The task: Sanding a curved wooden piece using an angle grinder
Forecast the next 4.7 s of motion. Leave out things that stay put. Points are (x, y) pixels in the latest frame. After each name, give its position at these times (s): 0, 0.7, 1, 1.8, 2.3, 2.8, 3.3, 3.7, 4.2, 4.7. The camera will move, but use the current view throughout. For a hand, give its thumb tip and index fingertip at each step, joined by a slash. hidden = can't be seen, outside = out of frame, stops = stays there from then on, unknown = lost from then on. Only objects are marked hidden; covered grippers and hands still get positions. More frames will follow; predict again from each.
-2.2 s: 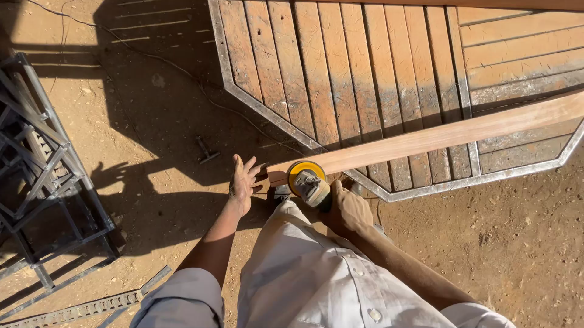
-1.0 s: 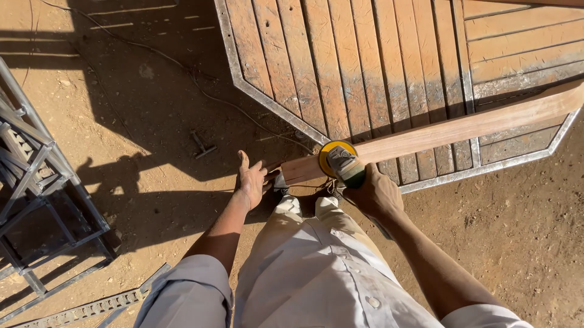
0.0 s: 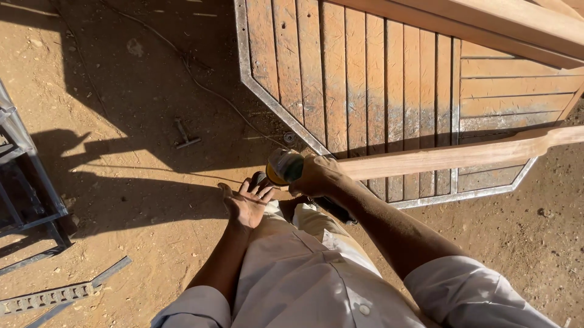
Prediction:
green angle grinder with yellow disc: (299, 175) (392, 161) (517, 155) outside outside (511, 137) (342, 151) (311, 154) (476, 169) (549, 254)
long curved wooden piece: (474, 155) (502, 150) (492, 154) (484, 152) (484, 152) (510, 145) (398, 175) (398, 175) (539, 151) (553, 151)
left hand: (218, 193)/(244, 177) (284, 179)/(275, 171) (294, 180)/(276, 167) (446, 198)/(451, 184) (322, 193)/(293, 175) (311, 187)/(275, 177) (273, 202)/(262, 189) (230, 248)/(218, 242) (302, 191)/(288, 164) (382, 174)/(382, 147)
right hand: (284, 191)/(307, 173) (381, 173)/(394, 158) (497, 160)/(514, 154) (573, 182)/outside (561, 132)/(575, 138) (491, 149)/(500, 146) (322, 155)/(334, 153) (294, 159)/(305, 155) (465, 182)/(479, 168) (531, 252)/(545, 256)

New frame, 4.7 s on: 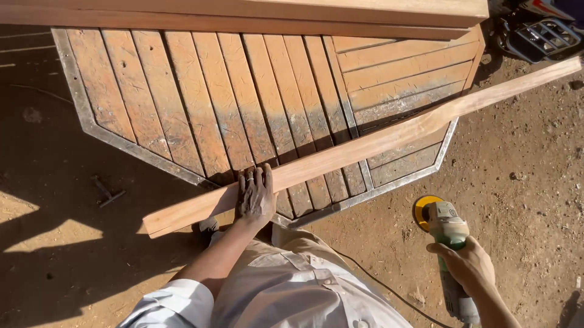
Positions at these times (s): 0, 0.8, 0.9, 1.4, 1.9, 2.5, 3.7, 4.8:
green angle grinder with yellow disc: (451, 244) (472, 233) (469, 232) (408, 189) (341, 194) (401, 184) (371, 191) (348, 198)
long curved wooden piece: (397, 137) (406, 145) (393, 150) (366, 168) (357, 165) (357, 162) (368, 157) (362, 159)
left hand: (279, 193)/(268, 166) (297, 194)/(293, 165) (274, 203)/(268, 176) (257, 220)/(252, 194) (245, 219)/(245, 193) (249, 218)/(245, 190) (241, 216)/(237, 187) (242, 219)/(239, 190)
right hand: (430, 247)/(452, 246) (457, 235)/(466, 233) (454, 236)/(463, 233) (395, 196)/(408, 190) (336, 215)/(353, 194) (385, 191)/(398, 187) (370, 213)/(380, 194) (359, 213)/(357, 187)

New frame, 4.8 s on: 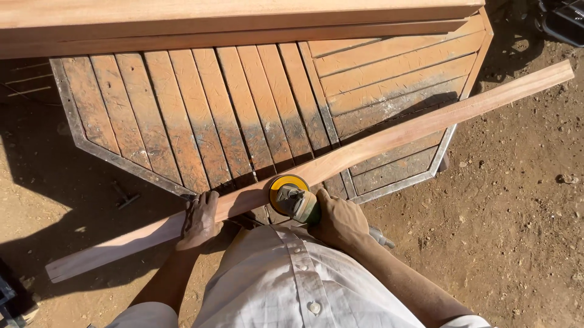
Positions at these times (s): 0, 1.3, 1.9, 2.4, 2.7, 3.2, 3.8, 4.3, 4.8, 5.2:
green angle grinder with yellow disc: (306, 207) (337, 174) (319, 201) (401, 188) (378, 186) (418, 160) (389, 165) (417, 154) (388, 161) (386, 154)
long curved wooden piece: (324, 167) (303, 174) (317, 167) (323, 167) (323, 167) (317, 170) stops
left hand: (223, 225)/(218, 196) (222, 223)/(216, 192) (222, 224)/(215, 195) (223, 225)/(217, 198) (237, 217)/(228, 195) (287, 199)/(270, 176) (282, 203)/(270, 176) (284, 201)/(272, 177) (284, 196)/(270, 173) (286, 201)/(273, 177)
right hand: (315, 224)/(317, 195) (337, 197)/(352, 181) (319, 224)/(333, 204) (383, 200)/(405, 193) (364, 200)/(380, 190) (405, 176)/(426, 168) (383, 185)/(397, 170) (409, 169)/(426, 161) (379, 179)/(393, 165) (381, 173)/(395, 159)

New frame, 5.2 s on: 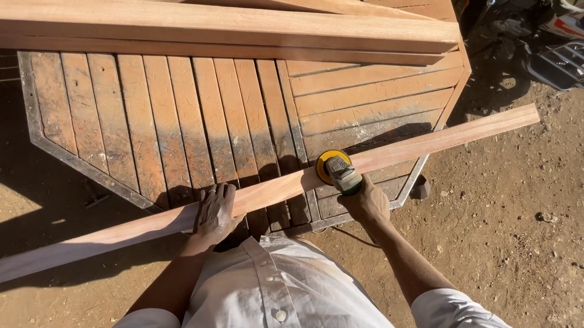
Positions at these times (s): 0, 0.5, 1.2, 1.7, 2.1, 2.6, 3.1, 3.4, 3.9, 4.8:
green angle grinder with yellow disc: (347, 180) (387, 171) (454, 172) (475, 157) (376, 183) (532, 154) (483, 158) (435, 169) (556, 129) (563, 122)
long curved wooden piece: (278, 189) (278, 189) (278, 189) (280, 188) (277, 189) (289, 181) (308, 178) (305, 179) (288, 185) (291, 185)
left hand: (245, 218)/(235, 193) (243, 220)/(235, 193) (242, 218)/(232, 192) (239, 218)/(228, 186) (238, 218)/(229, 192) (280, 199)/(276, 167) (313, 191)/(303, 166) stops
right hand: (340, 199)/(357, 187) (374, 187)/(397, 181) (436, 182)/(460, 183) (459, 170)/(480, 163) (376, 200)/(392, 187) (507, 166)/(536, 166) (477, 179)/(497, 168) (442, 185)/(452, 172) (540, 142)/(568, 140) (545, 137)/(574, 135)

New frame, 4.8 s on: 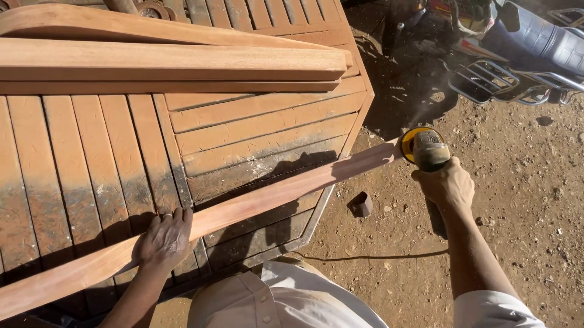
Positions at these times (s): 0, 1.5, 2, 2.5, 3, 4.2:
green angle grinder with yellow disc: (431, 159) (364, 197) (253, 236) (270, 225) (477, 217) (303, 225)
long curved wooden piece: (169, 237) (160, 247) (155, 257) (152, 260) (161, 256) (165, 263)
left hand: (197, 242)/(187, 212) (196, 244)/(187, 227) (171, 254)/(173, 239) (172, 254)/(169, 239) (170, 261)/(164, 244) (163, 264)/(159, 249)
right hand: (415, 175)/(443, 171) (352, 220)/(383, 207) (246, 261)/(274, 238) (269, 243)/(292, 223) (451, 227)/(485, 226) (297, 247)/(316, 226)

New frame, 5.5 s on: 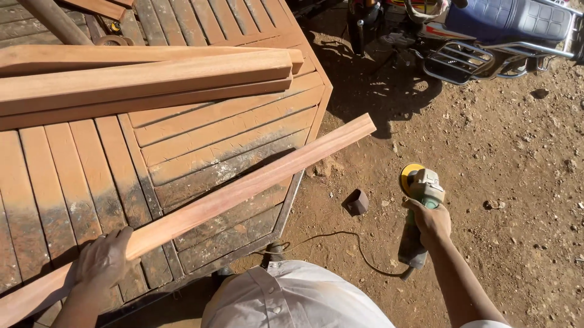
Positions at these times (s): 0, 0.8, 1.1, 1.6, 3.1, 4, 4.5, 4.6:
green angle grinder with yellow disc: (422, 208) (345, 238) (324, 243) (347, 161) (297, 129) (318, 114) (283, 157) (272, 168)
long curved wooden piece: (141, 241) (128, 210) (130, 213) (141, 215) (145, 207) (165, 213) (174, 208) (175, 207)
left hand: (126, 268)/(128, 231) (167, 221)/(158, 187) (178, 224)/(163, 186) (174, 226)/(163, 194) (184, 218)/(142, 209) (179, 218)/(155, 231) stops
right hand: (404, 205)/(416, 209) (328, 249)/(345, 241) (307, 251)/(324, 247) (328, 166)/(350, 162) (289, 144)/(300, 136) (312, 128)/(320, 120) (293, 170)/(300, 154) (285, 181)/(293, 164)

